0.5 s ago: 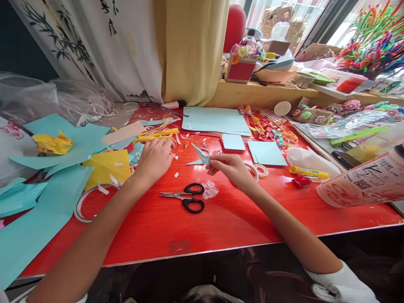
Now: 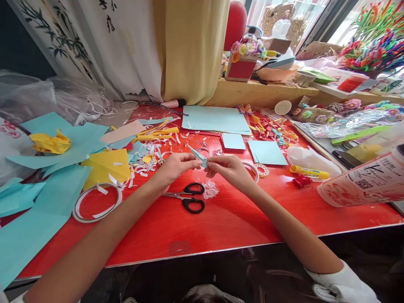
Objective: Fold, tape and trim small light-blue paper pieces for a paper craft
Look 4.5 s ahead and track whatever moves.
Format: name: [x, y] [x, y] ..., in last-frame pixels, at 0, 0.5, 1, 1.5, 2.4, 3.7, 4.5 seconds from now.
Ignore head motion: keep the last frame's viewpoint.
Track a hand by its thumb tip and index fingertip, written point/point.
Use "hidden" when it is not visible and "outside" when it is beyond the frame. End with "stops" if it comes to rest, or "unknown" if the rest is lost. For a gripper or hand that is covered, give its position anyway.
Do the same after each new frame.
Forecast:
left hand: [203, 162]/[203, 167] [199, 157]/[198, 157] [201, 165]/[203, 162] [201, 164]/[204, 164] [201, 163]/[202, 164] [200, 163]/[202, 165] [181, 147]/[184, 144]
right hand: [209, 165]/[204, 172] [209, 159]/[208, 163] [207, 163]/[204, 164] [207, 165]/[202, 164] [207, 165]/[202, 165] [207, 166]/[201, 166] [207, 165]/[203, 168]

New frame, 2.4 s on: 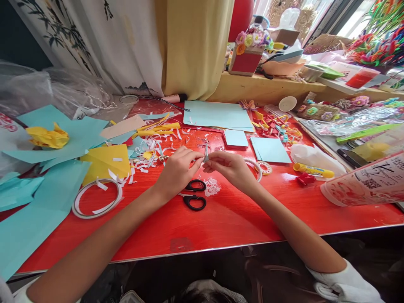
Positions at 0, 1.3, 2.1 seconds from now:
left hand: [203, 160]/[204, 161] [202, 160]/[204, 162] [182, 143]/[186, 140]

